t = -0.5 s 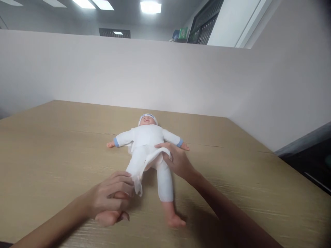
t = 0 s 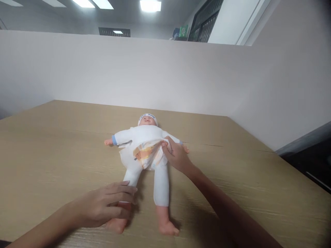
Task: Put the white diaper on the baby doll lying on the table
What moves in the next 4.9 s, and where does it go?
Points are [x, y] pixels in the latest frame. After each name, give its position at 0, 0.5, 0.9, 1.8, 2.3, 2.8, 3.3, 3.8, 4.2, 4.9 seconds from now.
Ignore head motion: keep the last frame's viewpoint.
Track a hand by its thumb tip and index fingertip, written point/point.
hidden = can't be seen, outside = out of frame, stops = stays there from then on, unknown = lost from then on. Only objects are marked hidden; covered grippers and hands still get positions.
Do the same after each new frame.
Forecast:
white diaper with orange print: [145, 154] [146, 155] [149, 152] [148, 148] [148, 149] [147, 148] [146, 149] [149, 151] stops
left hand: [122, 219]/[131, 215] [141, 169]/[136, 146] [141, 150]/[142, 146] [136, 131]/[141, 134] [139, 130]/[139, 136] unknown
right hand: [162, 143]/[163, 147] [162, 143]/[165, 148] [163, 142]/[163, 146] [160, 132]/[155, 137] [160, 134]/[155, 140] [160, 135]/[159, 139] [160, 135]/[159, 137] [163, 135]/[160, 137] [159, 147]/[166, 140] [169, 149]/[166, 143]

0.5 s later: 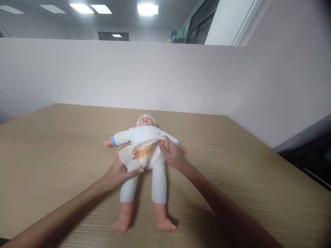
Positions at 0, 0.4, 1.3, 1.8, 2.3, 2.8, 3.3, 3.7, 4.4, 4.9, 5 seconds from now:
white diaper with orange print: [143, 154] [146, 151] [146, 148] [146, 148] [145, 148] [144, 149] [147, 151] [147, 150] [147, 150] [145, 152] [146, 153]
left hand: [139, 168]/[134, 146] [138, 150]/[140, 146] [134, 131]/[139, 134] [136, 131]/[137, 137] unknown
right hand: [159, 142]/[162, 147] [160, 141]/[160, 145] [157, 132]/[152, 137] [157, 134]/[153, 140] [158, 134]/[157, 139] [157, 135]/[157, 137] [160, 134]/[158, 136] [157, 147]/[163, 140] [166, 149]/[163, 143] [160, 159]/[156, 149] [163, 156]/[160, 149]

